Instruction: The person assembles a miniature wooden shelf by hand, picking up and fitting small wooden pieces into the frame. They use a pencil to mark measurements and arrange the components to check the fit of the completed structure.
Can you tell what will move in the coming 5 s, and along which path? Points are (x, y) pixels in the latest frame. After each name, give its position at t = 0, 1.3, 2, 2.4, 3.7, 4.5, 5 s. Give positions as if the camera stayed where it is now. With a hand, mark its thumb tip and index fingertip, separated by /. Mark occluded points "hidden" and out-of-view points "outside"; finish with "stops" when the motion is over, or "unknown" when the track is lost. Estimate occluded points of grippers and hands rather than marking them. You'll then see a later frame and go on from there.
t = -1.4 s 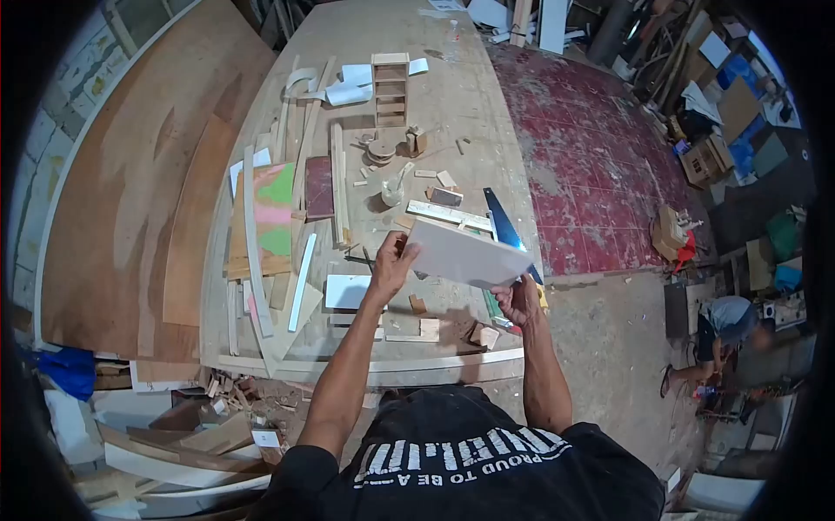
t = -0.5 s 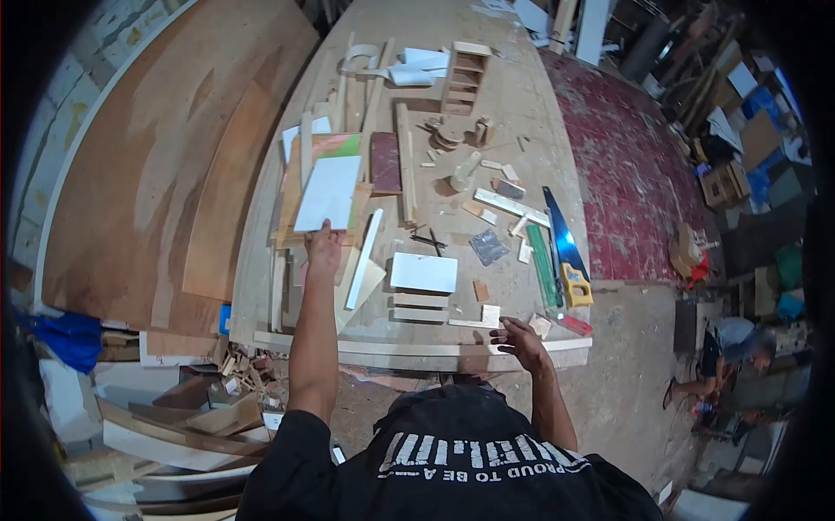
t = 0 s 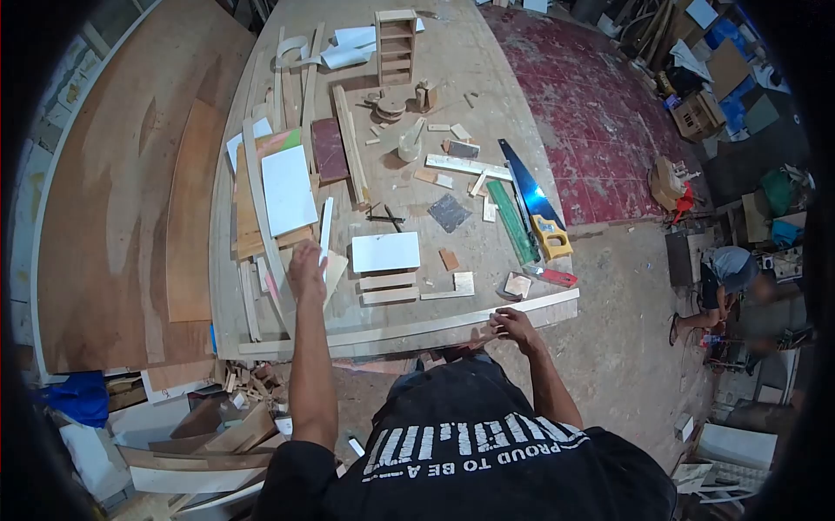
white-topped miniature wooden table: (386, 253) (386, 253) (386, 253) (386, 253) (405, 244) stops
miniature wooden bench: (388, 280) (388, 280) (388, 280) (388, 280) (388, 280) (380, 276) (434, 205)
left hand: (312, 246)/(305, 240) (361, 292)/(359, 288) (364, 297)/(362, 292) (366, 296)/(360, 293) (355, 270)/(353, 263) (345, 290)/(341, 280) (387, 222)/(394, 217)
right hand: (495, 314)/(493, 313) (417, 289)/(422, 287) (416, 295)/(420, 289) (414, 292)/(420, 292) (433, 255)/(435, 248) (400, 283)/(392, 275) (447, 219)/(439, 212)

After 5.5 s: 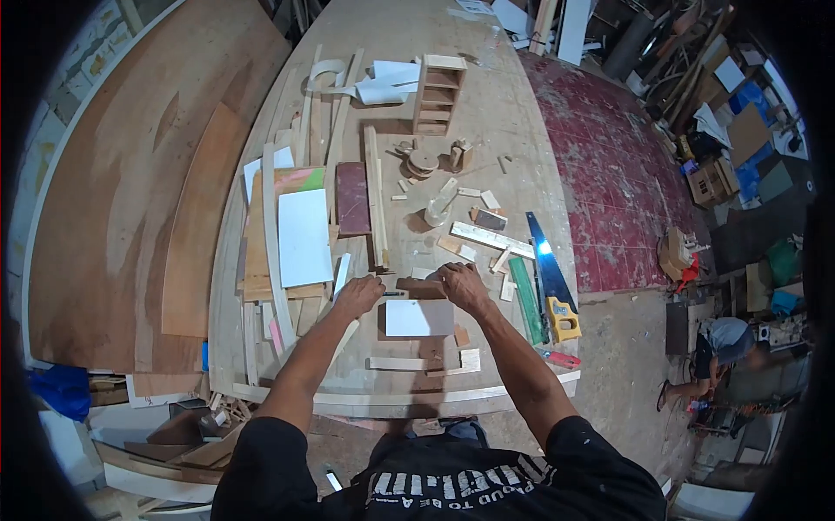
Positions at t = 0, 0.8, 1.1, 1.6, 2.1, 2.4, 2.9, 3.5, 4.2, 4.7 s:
white-topped miniature wooden table: (419, 318) (419, 318) (419, 318) (419, 318) (419, 318) (420, 316) (420, 314) (439, 341) (449, 387) (460, 399)
miniature wooden bench: (397, 365) (397, 365) (401, 364) (420, 344) stops
miniature wooden bench: (433, 275) (418, 282) stops
black pen: (391, 293) (368, 308) stops
left hand: (373, 296)/(376, 294) (361, 347)/(356, 337) (376, 366)/(370, 359) (396, 349)/(392, 342) (391, 345)/(386, 343) (391, 326)/(378, 316) (391, 320)/(384, 316) (402, 354)/(399, 323) (417, 393)/(420, 369) (431, 407)/(433, 384)
right hand: (442, 283)/(440, 276) (451, 328)/(453, 321) (424, 372)/(428, 367) (445, 348)/(448, 347) (450, 350)/(454, 350) (461, 347)/(465, 335) (446, 336)/(451, 320) (471, 356)/(478, 334) (489, 414)/(494, 376) (494, 415)/(498, 392)

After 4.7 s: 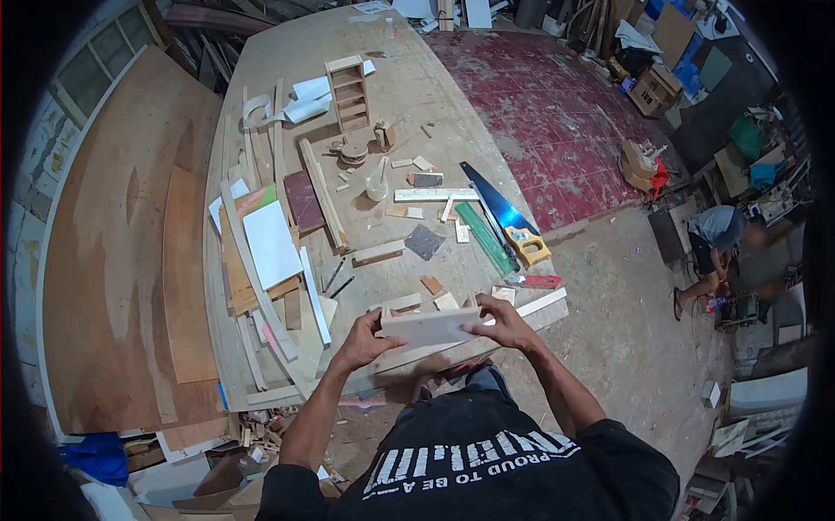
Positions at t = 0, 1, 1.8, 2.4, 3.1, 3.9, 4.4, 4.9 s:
white-topped miniature wooden table: (431, 327) (490, 165) (418, 103) stops
left hand: (405, 341)/(402, 320) (446, 226)/(416, 226) (445, 236)/(403, 230) (442, 237)/(402, 227) unknown
right hand: (467, 331)/(466, 312) (511, 187)/(500, 153) (434, 113)/(423, 95) (446, 133)/(441, 113) (399, 133)/(398, 132) (558, 241)/(555, 244) (485, 279)/(482, 274) (417, 308)/(409, 294)

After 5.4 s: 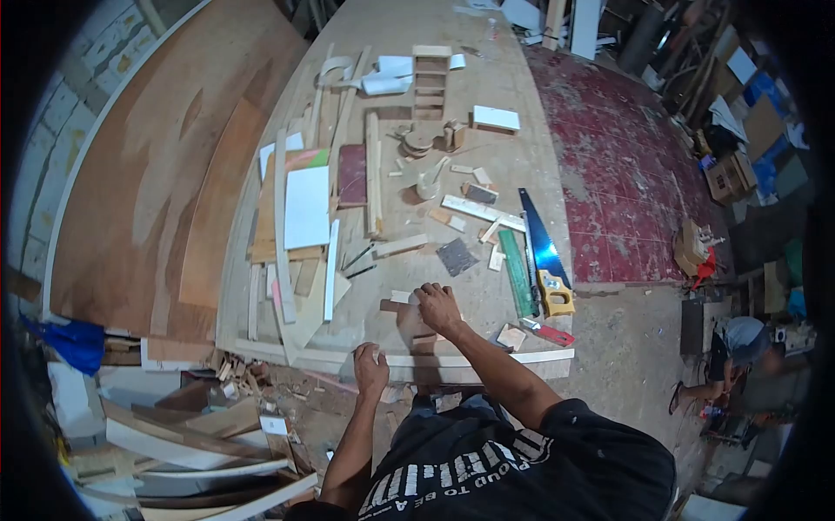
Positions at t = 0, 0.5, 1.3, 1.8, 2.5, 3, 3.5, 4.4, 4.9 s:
miniature wooden bench: (411, 298) (524, 183) (492, 136) stops
miniature wooden bench: (401, 245) (401, 245) (401, 245) (401, 245) (401, 245) (401, 245) (407, 243) (500, 287) (531, 162)
left hand: (383, 354)/(376, 346) (445, 283)/(384, 279) (443, 286)/(382, 282) (443, 289)/(381, 284) (442, 283)/(382, 280) (371, 316)/(369, 326) (391, 251)/(391, 241) (496, 294)/(497, 285) (426, 241)/(420, 231)
right hand: (423, 306)/(419, 298) (534, 192)/(529, 186) (501, 138)/(498, 131) (502, 144)/(501, 132) (489, 319)/(487, 296) (511, 337)/(512, 338) (509, 356)/(511, 352) (510, 300)/(510, 284) (544, 168)/(540, 166)

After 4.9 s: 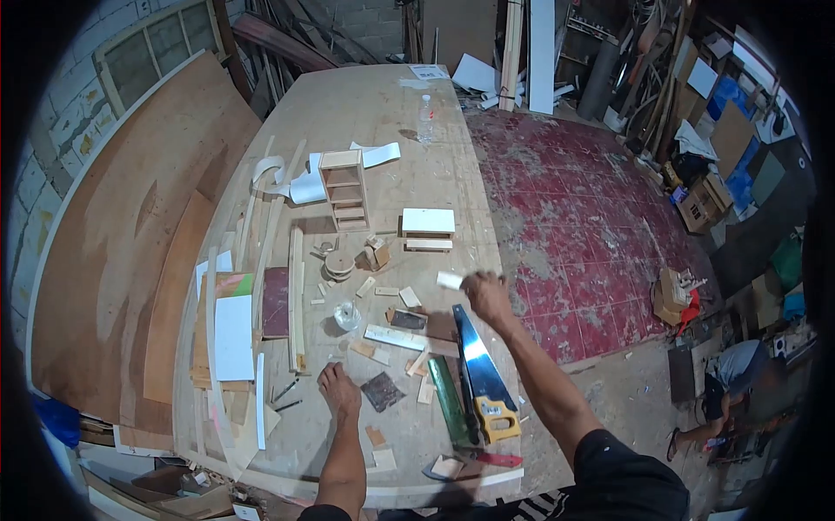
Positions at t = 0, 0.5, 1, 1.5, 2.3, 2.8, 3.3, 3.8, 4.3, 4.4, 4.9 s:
miniature wooden bench: (458, 283) (427, 198) stops
left hand: (349, 377)/(342, 366) (346, 371)/(338, 363) (347, 372)/(339, 363) (348, 373)/(339, 364) (349, 372)/(339, 362) (347, 373)/(339, 363) (351, 451)/(348, 446) (334, 473)/(326, 463) (346, 473)/(339, 462) (349, 476)/(343, 465) (357, 482)/(355, 474)
right hand: (471, 291)/(466, 289) (437, 201)/(431, 201) (437, 202)/(433, 204) (434, 202)/(430, 199) (437, 240)/(436, 230) (443, 492)/(440, 478) outside unknown

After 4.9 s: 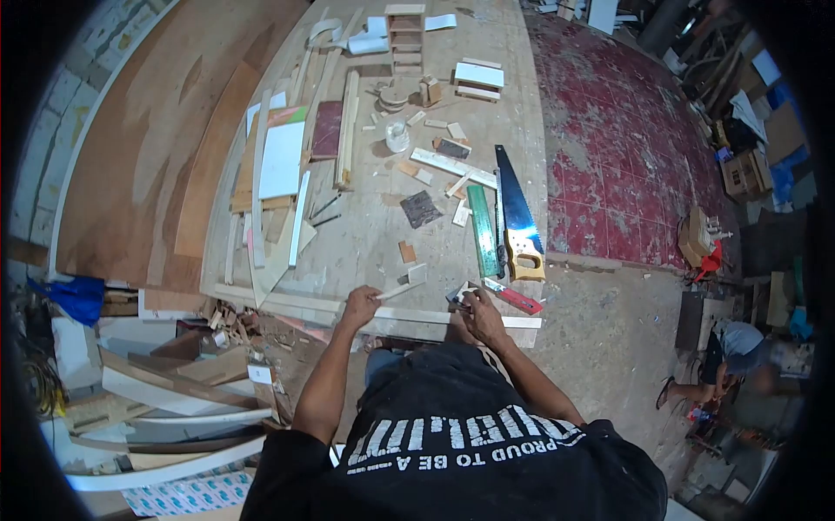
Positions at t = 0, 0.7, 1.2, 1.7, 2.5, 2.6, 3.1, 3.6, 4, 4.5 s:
thin wooden stick: (397, 290) (444, 286) (413, 264) (422, 196) (440, 199) (438, 213) (437, 187) stops
red utility knife: (517, 298) (517, 298) (517, 298) (517, 298) (517, 298) (517, 298) (517, 298) (504, 291) (489, 250) (424, 240)
dark sandpaper square: (420, 208) (420, 208) (420, 208) (434, 174) stops
small brown wood piece: (407, 251) (407, 251) (407, 251) (426, 176) stops
pale square wood piece: (417, 274) (417, 274) (417, 274) (441, 189) (454, 206) (450, 222) (447, 201) stops
left hand: (380, 301)/(380, 293) (383, 279)/(343, 242) (381, 287)/(343, 243) unknown
right hand: (465, 313)/(466, 295) (454, 293)/(459, 290) (436, 262)/(439, 263) (447, 201)/(449, 201) (459, 212)/(465, 214) (454, 225)/(461, 231) (498, 284)/(503, 278) (514, 304)/(516, 297) (493, 235)/(486, 235) (427, 241)/(434, 244)

